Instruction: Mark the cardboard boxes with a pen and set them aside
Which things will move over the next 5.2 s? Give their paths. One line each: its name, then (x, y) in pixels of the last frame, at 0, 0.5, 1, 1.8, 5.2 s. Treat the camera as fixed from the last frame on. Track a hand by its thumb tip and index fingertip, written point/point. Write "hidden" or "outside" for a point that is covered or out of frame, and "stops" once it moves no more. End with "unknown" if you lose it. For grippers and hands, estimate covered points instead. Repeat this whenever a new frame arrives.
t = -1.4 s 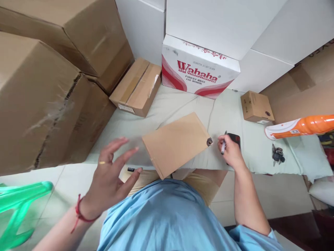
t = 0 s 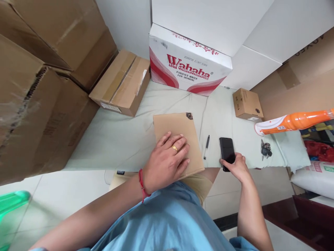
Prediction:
black smartphone: (227, 152) (221, 145) (194, 133) (220, 140) (230, 151)
small brown cardboard box: (247, 105) (247, 105) (247, 105) (247, 105) (235, 109)
left hand: (189, 158)/(190, 148) (187, 158)/(190, 148) (186, 159)/(191, 149) (188, 159)/(190, 148) (163, 155)/(166, 156)
right hand: (221, 159)/(232, 154) (211, 153)/(225, 142) (181, 146)/(203, 132) (208, 149)/(226, 139) (239, 121)/(248, 108)

